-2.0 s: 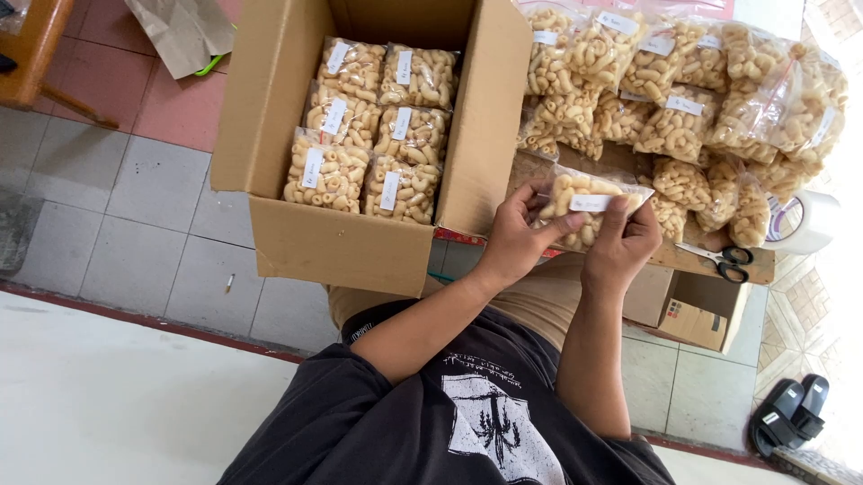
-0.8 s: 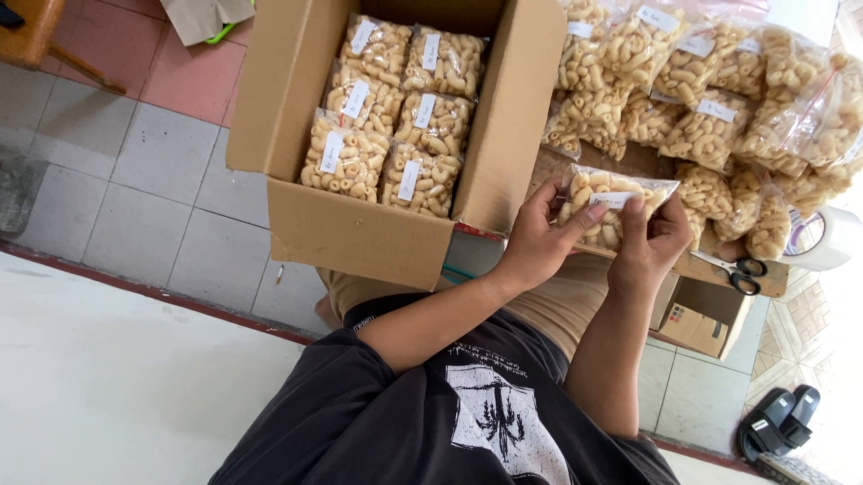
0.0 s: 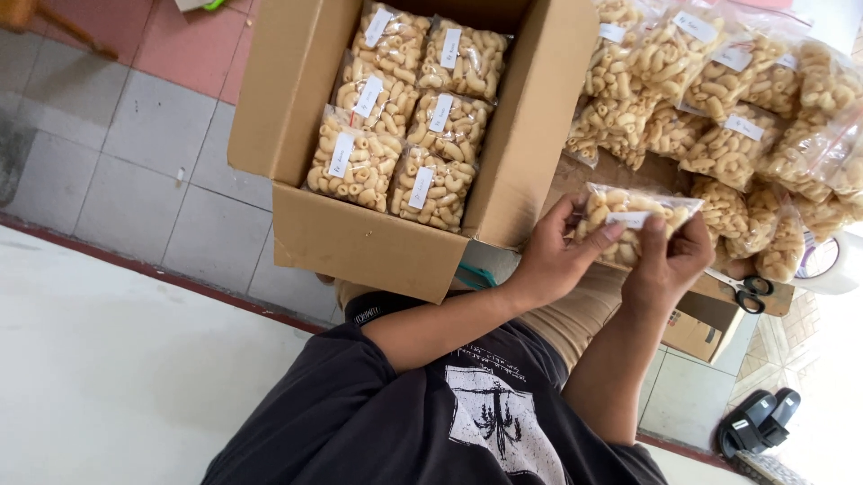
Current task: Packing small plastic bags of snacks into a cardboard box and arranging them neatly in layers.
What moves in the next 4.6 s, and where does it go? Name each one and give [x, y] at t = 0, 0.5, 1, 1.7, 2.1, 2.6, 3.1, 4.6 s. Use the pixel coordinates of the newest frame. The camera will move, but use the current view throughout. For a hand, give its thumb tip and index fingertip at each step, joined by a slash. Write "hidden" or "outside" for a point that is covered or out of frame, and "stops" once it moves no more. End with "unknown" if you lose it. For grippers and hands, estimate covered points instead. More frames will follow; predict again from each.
labeled clear bag of macaroni snacks: [631, 226] [628, 217] [571, 112] [370, 89] [369, 84] [373, 83] [374, 89] [377, 98]
left hand: [618, 229]/[611, 213] [620, 226]/[601, 190] [488, 239]/[493, 180] [385, 164]/[363, 108] [387, 162]/[361, 102] [381, 159]/[363, 113] [383, 160]/[366, 116] [385, 159]/[369, 119]
right hand: [655, 216]/[651, 220] [647, 221]/[657, 196] [590, 98]/[602, 71] [351, 84]/[354, 27] [368, 95]/[332, 40] [376, 101]/[345, 57] [375, 104]/[349, 71] [348, 87]/[349, 71]

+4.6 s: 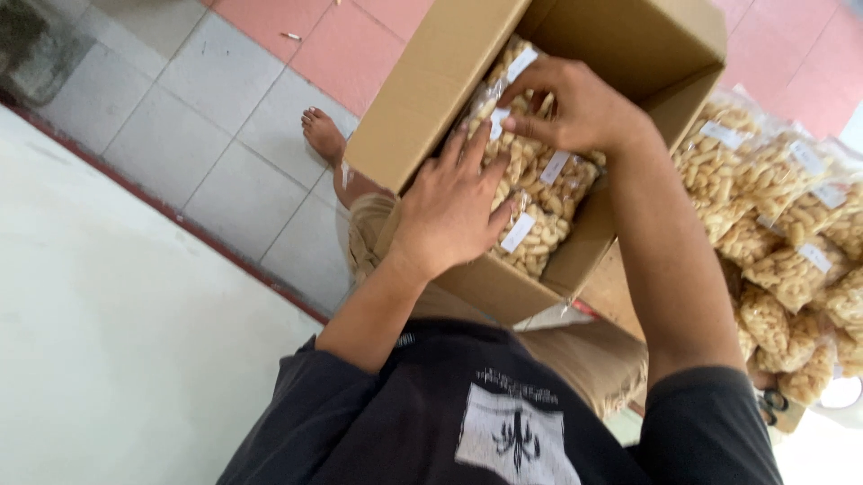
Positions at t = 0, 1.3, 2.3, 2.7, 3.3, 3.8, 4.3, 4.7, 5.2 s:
labeled clear bag of macaroni snacks: hidden hidden [632, 231] [632, 231] [632, 231] [652, 235] [758, 346] [738, 356] [752, 373]
small clear bag of macaroni snacks: hidden hidden [755, 343] [714, 317] [714, 317] [714, 317] hidden hidden hidden
left hand: [516, 200]/[506, 156] [517, 201]/[501, 149] [729, 360]/[742, 320] [674, 347]/[674, 317] [686, 323]/[709, 315] [705, 342]/[727, 349] [747, 377]/[732, 308] [736, 347]/[723, 349] [738, 351]/[723, 358]
right hand: [503, 123]/[500, 105] [514, 138]/[497, 103] [813, 329]/[831, 317] [731, 341]/[750, 334] [647, 286]/[661, 268] [614, 239]/[636, 236] [709, 357]/[736, 331] [717, 346]/[716, 340] [713, 362]/[728, 349]

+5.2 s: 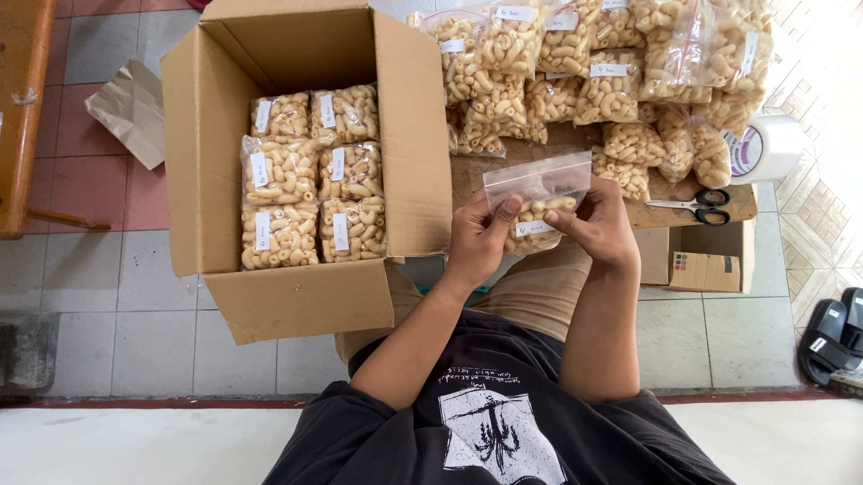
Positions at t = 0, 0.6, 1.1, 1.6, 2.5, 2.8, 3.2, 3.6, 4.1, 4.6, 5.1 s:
labeled clear bag of macaroni snacks: [537, 205] [542, 200] [534, 200] [527, 212] [516, 200] [512, 194] [510, 193] [507, 191] [500, 191] [501, 189] [496, 185]
left hand: [519, 196]/[527, 208] [547, 228]/[513, 159] [545, 221]/[512, 165] [544, 221]/[518, 171] [513, 200]/[483, 158] [516, 200]/[489, 169] [511, 197]/[492, 184] [504, 190]/[487, 185] [500, 188]/[484, 168] [507, 193]/[491, 175] [498, 188]/[477, 169]
right hand: [538, 215]/[544, 196] [545, 188]/[556, 181] [536, 212]/[539, 208] [536, 207]/[526, 163] [517, 200]/[533, 161] [524, 177]/[536, 149] [560, 147]/[523, 173] [558, 141]/[525, 158] [541, 154]/[525, 155] [539, 155]/[531, 146] [536, 158]/[523, 169]

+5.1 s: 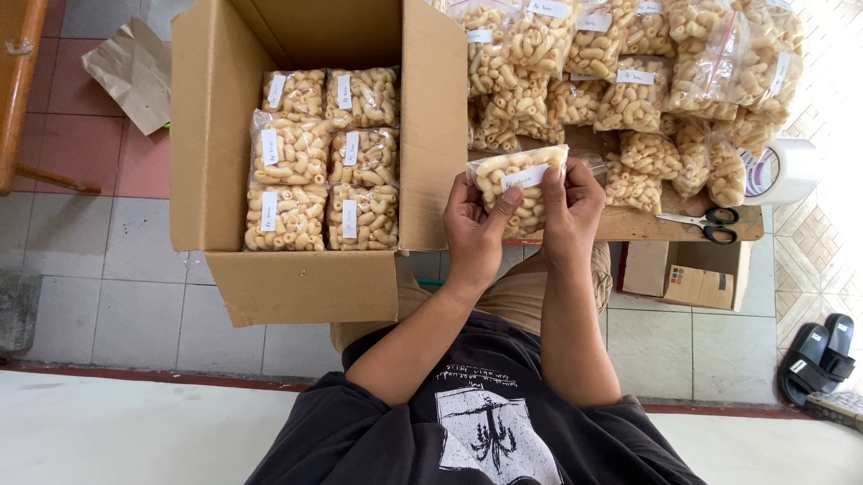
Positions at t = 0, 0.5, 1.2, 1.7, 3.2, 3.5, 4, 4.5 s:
labeled clear bag of macaroni snacks: [518, 189] [533, 164] [289, 64] [266, 97] [283, 92] stops
labeled clear zip bag of macaroni snacks: [483, 48] [483, 48] [483, 48] [483, 48] [483, 48] [483, 48] [472, 68] [495, 163]
left hand: [520, 191]/[500, 170] [522, 232]/[462, 160] [325, 190]/[298, 137] [310, 181]/[294, 148] [385, 145]/[356, 92] [471, 196]/[450, 180] [451, 211]/[438, 187] [441, 210]/[441, 178]
right hand: [562, 165]/[545, 174] [579, 127]/[556, 146] [269, 23]/[275, 0] [238, 74]/[253, 60] [375, 37]/outside [523, 59]/[524, 26] [493, 101]/[485, 83] [508, 194]/[524, 166]

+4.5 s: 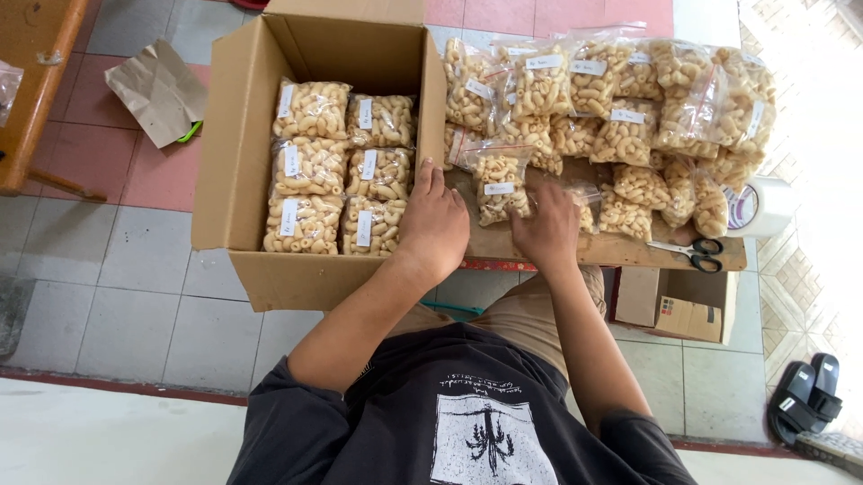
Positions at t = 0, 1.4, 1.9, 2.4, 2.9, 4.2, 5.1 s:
labeled clear zip bag of macaroni snacks: [499, 186] [495, 194] [496, 197] [506, 214] [503, 219] [502, 198] [505, 206]
left hand: [451, 224]/[451, 195] [479, 183]/[488, 181] [489, 200]/[487, 181] [498, 210]/[501, 199] [495, 197]/[497, 192] [505, 239]/[486, 146] [508, 239]/[485, 171]
right hand: [511, 214]/[526, 189] [513, 172]/[510, 175] [503, 199]/[514, 187] [483, 229]/[492, 187] [500, 192]/[528, 161] [503, 201]/[509, 180] [529, 216]/[534, 166]

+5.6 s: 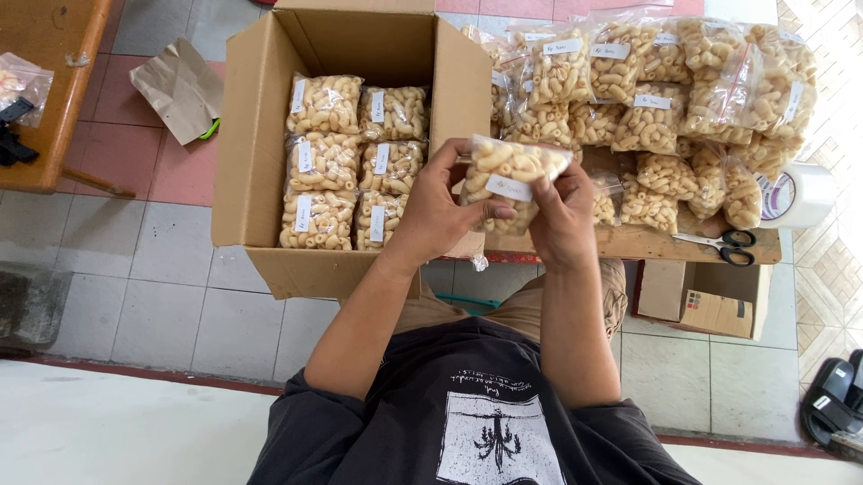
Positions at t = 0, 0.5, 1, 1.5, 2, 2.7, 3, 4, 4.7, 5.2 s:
labeled clear zip bag of macaroni snacks: [512, 182] [513, 178] [505, 180] [503, 175] [495, 169] [364, 154] [359, 196] [360, 208] [360, 206] [376, 198]
left hand: [509, 213]/[488, 149] [510, 190]/[492, 142] [504, 182]/[494, 152] [490, 168]/[489, 143] [487, 160]/[478, 131] [300, 146]/[289, 112] [318, 202]/[326, 157] [363, 213]/[356, 172] [359, 214]/[355, 174] [523, 197]/[525, 148]
right hand: [538, 173]/[527, 149] [560, 159]/[544, 158] [562, 147]/[544, 132] [554, 155]/[533, 147] [527, 146]/[528, 132] [364, 125]/[357, 83] [339, 179]/[332, 156] [382, 223]/[357, 193] [384, 228]/[363, 192] [518, 146]/[530, 125]

